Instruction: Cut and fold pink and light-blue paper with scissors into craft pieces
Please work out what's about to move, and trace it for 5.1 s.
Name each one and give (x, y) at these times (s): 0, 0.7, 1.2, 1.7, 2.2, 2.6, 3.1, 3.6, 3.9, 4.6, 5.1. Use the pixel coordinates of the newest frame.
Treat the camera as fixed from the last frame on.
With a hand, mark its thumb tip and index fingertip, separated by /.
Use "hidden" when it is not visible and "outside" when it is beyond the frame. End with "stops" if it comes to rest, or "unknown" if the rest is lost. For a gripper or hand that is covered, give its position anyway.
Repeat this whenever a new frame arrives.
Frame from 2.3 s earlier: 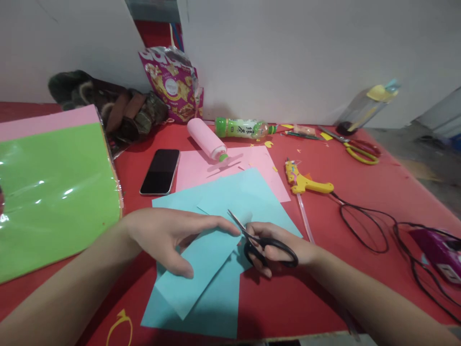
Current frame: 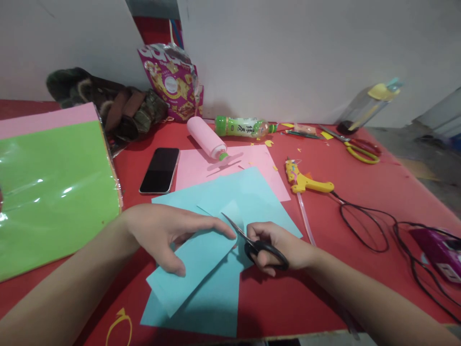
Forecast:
black-handled scissors: (251, 244) (250, 242) (258, 224) (257, 233) (290, 193) (286, 202) (273, 206) (269, 210) stops
small light-blue paper piece: (196, 261) (198, 269) (211, 282) (222, 276) (245, 199) (236, 204) (237, 207) (242, 204) stops
left hand: (179, 288)/(238, 240) (190, 290)/(241, 248) (203, 308)/(245, 259) (212, 283)/(247, 278) (202, 211)/(204, 218) (256, 218)/(259, 245) (248, 210)/(238, 241) (241, 204)/(236, 209) (238, 200)/(230, 214) (241, 200)/(231, 214) (243, 216)/(242, 210)
right hand: (262, 264)/(260, 247) (257, 257)/(258, 246) (245, 245)/(260, 226) (248, 248)/(259, 231) (272, 199)/(291, 195) (267, 207)/(287, 205) (256, 215)/(276, 208) (255, 218)/(273, 211) stops

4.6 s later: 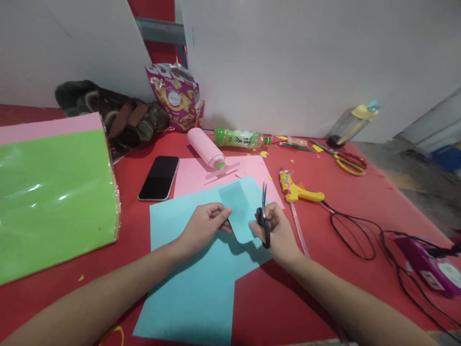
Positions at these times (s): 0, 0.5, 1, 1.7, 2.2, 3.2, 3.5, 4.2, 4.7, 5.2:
black-handled scissors: (264, 217) (263, 219) (263, 219) (251, 233) (244, 230) (233, 223) stops
small light-blue paper piece: (237, 211) (237, 212) (234, 210) (210, 182) (215, 190) (207, 184) (206, 183) (207, 186) stops
left hand: (237, 208)/(227, 221) (239, 223)/(237, 218) (238, 230)/(241, 216) (223, 202)/(220, 185) (228, 210)/(226, 195) (222, 202)/(218, 188) (223, 202)/(218, 188) (224, 205)/(218, 190) stops
right hand: (248, 227)/(267, 219) (249, 227)/(266, 220) (248, 226)/(266, 220) (252, 241)/(253, 234) (245, 234)/(243, 232) (230, 224)/(230, 223) (229, 224)/(229, 223) (232, 226)/(228, 223) (238, 227)/(227, 221) (237, 227)/(228, 224)

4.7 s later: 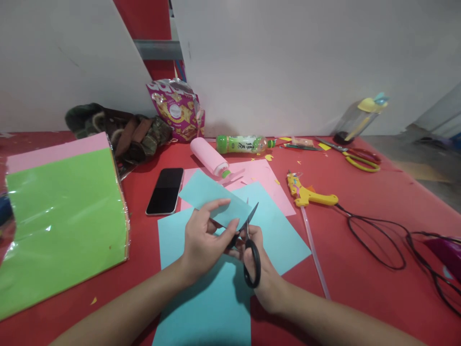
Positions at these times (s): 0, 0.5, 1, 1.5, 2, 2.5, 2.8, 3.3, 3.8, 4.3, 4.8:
small light-blue paper piece: (214, 200) (214, 200) (213, 198) (213, 195) (212, 190) (213, 192) stops
left hand: (232, 218)/(224, 203) (232, 218)/(224, 201) (231, 216)/(225, 201) (230, 214)/(227, 198) (225, 212)/(224, 194) (228, 214)/(227, 196) (228, 215)/(227, 198) (228, 215)/(227, 197) (225, 215)/(225, 195) (225, 217)/(226, 197) (224, 218)/(224, 198)
right hand: (249, 244)/(237, 236) (248, 244)/(238, 239) (243, 241)/(239, 239) (243, 241)/(241, 242) (244, 247)/(244, 244) (251, 248)/(246, 241) (252, 248)/(245, 242) (251, 246)/(247, 241) (251, 249)/(248, 243) (260, 251)/(247, 246) (256, 253)/(248, 247)

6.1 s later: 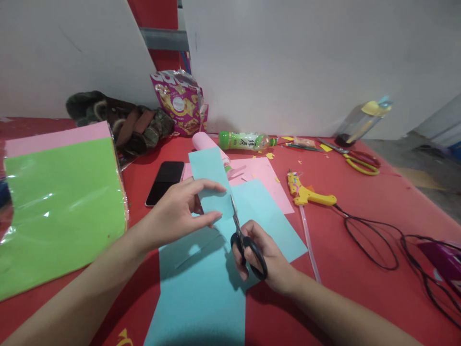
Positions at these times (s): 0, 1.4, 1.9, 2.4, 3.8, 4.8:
small light-blue paper piece: (212, 189) (217, 196) stops
left hand: (222, 212)/(223, 192) (224, 219)/(227, 200) stops
right hand: (246, 248)/(246, 244) (256, 253)/(243, 240) (257, 241)/(240, 239) (256, 245)/(243, 239) (250, 246)/(244, 241) (246, 248)/(246, 242)

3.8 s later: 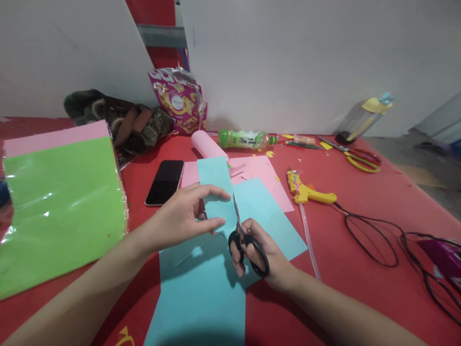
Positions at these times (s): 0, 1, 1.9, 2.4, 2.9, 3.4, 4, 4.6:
small light-blue paper piece: (218, 197) (216, 196) (218, 198) (226, 207) (227, 207) (227, 207) (226, 207) (227, 211)
left hand: (225, 220)/(227, 199) (225, 219)/(226, 199) (225, 222)/(228, 202) (229, 233)/(234, 213) (230, 234)/(235, 213) (231, 233)/(236, 212) (230, 232)/(235, 213) (230, 236)/(235, 206)

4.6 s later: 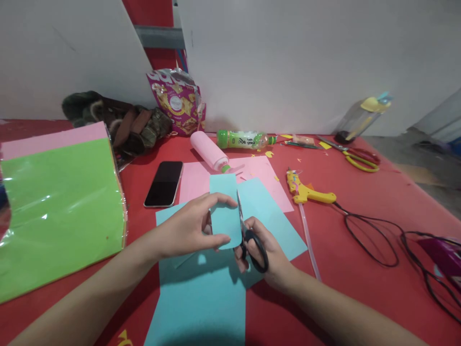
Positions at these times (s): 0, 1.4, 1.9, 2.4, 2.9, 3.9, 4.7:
black-handled scissors: (245, 234) (248, 232) (248, 232) (249, 229) (252, 228) (258, 229) (255, 229)
small light-blue paper piece: (225, 211) (229, 215) (229, 215) (231, 217) (233, 221) (236, 226) (235, 226)
left hand: (229, 237)/(234, 206) (231, 241)/(238, 209) (232, 241)/(238, 209) (232, 244)/(237, 204) (235, 248)/(241, 206) (239, 254)/(244, 208) (237, 252)/(245, 210)
right hand: (249, 238)/(246, 237) (250, 237)/(247, 236) (249, 238)/(247, 237) (251, 234)/(247, 234) (254, 233)/(247, 232) (263, 233)/(252, 231) (259, 231)/(249, 233)

